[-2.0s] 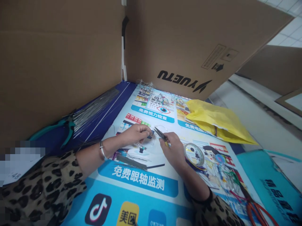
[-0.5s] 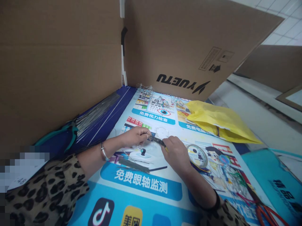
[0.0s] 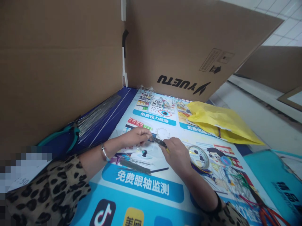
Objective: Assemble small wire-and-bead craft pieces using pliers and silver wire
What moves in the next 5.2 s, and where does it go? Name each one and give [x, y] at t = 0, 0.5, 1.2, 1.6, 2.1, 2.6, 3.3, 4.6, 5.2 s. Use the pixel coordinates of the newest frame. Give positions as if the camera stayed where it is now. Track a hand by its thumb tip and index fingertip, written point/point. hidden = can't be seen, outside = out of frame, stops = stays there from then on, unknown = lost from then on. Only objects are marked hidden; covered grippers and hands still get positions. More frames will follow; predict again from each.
yellow-handled needle-nose pliers: [162, 144] [163, 143] [161, 145] [160, 144] [159, 144] [160, 143] [162, 142] [151, 159] [146, 167]
small wire-and-bead craft piece: [151, 139] [151, 140] [150, 141] [151, 140] [150, 141] [150, 141] [151, 138] [145, 129] [145, 128]
left hand: [150, 137]/[150, 141] [151, 137]/[150, 141] [152, 140]/[149, 143] [152, 140]/[149, 142] [152, 140]/[148, 141] [151, 139]/[147, 140] [153, 136]/[148, 139] [145, 129]/[145, 128] [142, 128]/[145, 128]
right hand: [162, 146]/[163, 145] [162, 146]/[162, 144] [162, 147]/[160, 146] [161, 146]/[160, 145] [160, 146]/[159, 145] [160, 145]/[158, 144] [160, 144]/[160, 142] [147, 164]/[147, 156] [152, 170]/[146, 164]

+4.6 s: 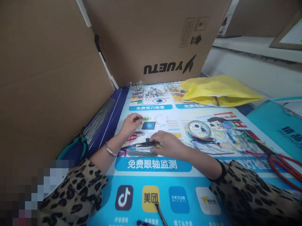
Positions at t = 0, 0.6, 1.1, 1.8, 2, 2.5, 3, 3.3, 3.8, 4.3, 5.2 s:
yellow-handled needle-nose pliers: [154, 144] [151, 152] [156, 143] [163, 128] [163, 128] [160, 127] [160, 124] [161, 123] stops
small wire-and-bead craft piece: [143, 120] [142, 119] [141, 119] [153, 130] [152, 129] [152, 128] stops
short thin silver wire: hidden hidden [151, 145] [156, 132] [155, 132] [155, 130] [153, 128] stops
left hand: [142, 120]/[142, 120] [139, 121]/[142, 119] [137, 119]/[141, 119] [151, 132]/[153, 131] [150, 131]/[152, 131] [151, 132]/[153, 131] [148, 126]/[151, 127] [151, 125]/[152, 126] [153, 125]/[152, 125] stops
right hand: [152, 149]/[150, 143] [157, 152]/[151, 149] [160, 148]/[153, 147] [163, 138]/[161, 134] [163, 138]/[159, 134] [159, 137]/[159, 135] [156, 131]/[157, 130] [156, 130]/[156, 129] [155, 130]/[156, 128] [155, 129]/[157, 128] [155, 127]/[156, 127]

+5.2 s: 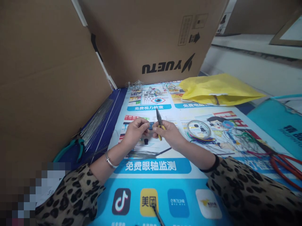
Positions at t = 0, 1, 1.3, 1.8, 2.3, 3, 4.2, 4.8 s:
yellow-handled needle-nose pliers: [159, 122] [160, 123] [157, 125] [155, 127] [155, 128] [155, 129] [152, 131] [152, 132]
small wire-and-bead craft piece: [149, 127] [142, 122] [139, 122] [141, 124] [141, 125] [142, 125] [143, 127] [144, 128]
short thin silver wire: [151, 129] [146, 126] hidden hidden hidden hidden hidden hidden
left hand: [150, 124]/[148, 125] [141, 117]/[140, 120] [138, 115]/[138, 119] [141, 117]/[140, 121] [142, 118]/[140, 121] [143, 118]/[141, 122] [146, 120]/[144, 124] [146, 121]/[144, 125]
right hand: [153, 128]/[155, 127] [158, 126]/[157, 125] [159, 127]/[158, 125] [159, 126]/[158, 125] [159, 126]/[156, 125] [159, 128]/[157, 127] [156, 129]/[154, 127] [155, 130]/[154, 129]

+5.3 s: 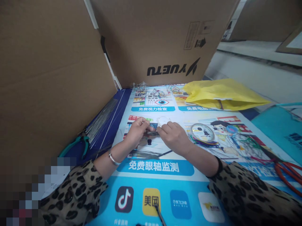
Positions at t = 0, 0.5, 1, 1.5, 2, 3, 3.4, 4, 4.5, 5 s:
yellow-handled needle-nose pliers: [157, 133] [158, 134] [162, 126] stops
small wire-and-bead craft piece: [149, 127] [151, 129] [148, 120] [150, 122] [147, 124] [148, 124] [148, 125] stops
left hand: [151, 120]/[148, 125] [152, 127]/[153, 129] [146, 119]/[148, 120] [149, 122]/[151, 123] [142, 123]/[139, 125] [140, 122]/[138, 123] [137, 128]/[136, 131] [139, 128]/[137, 131] [141, 125]/[139, 127] [150, 126]/[147, 125]

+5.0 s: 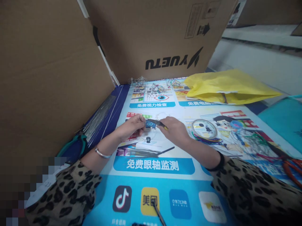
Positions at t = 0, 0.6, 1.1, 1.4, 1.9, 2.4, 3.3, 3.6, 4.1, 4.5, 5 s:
left hand: [148, 124]/[145, 122] [149, 126]/[147, 127] [149, 125]/[146, 127] [150, 127]/[146, 130] [150, 130]/[147, 130] [145, 121]/[144, 118] [149, 126]/[147, 125] [149, 126]/[147, 127] stops

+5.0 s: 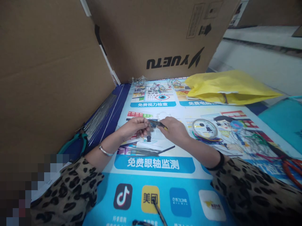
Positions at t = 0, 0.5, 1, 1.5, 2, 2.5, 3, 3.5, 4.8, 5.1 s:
left hand: [150, 125]/[149, 127] [148, 119]/[146, 122] [147, 119]/[146, 122] [149, 122]/[147, 125] [150, 122]/[148, 125] stops

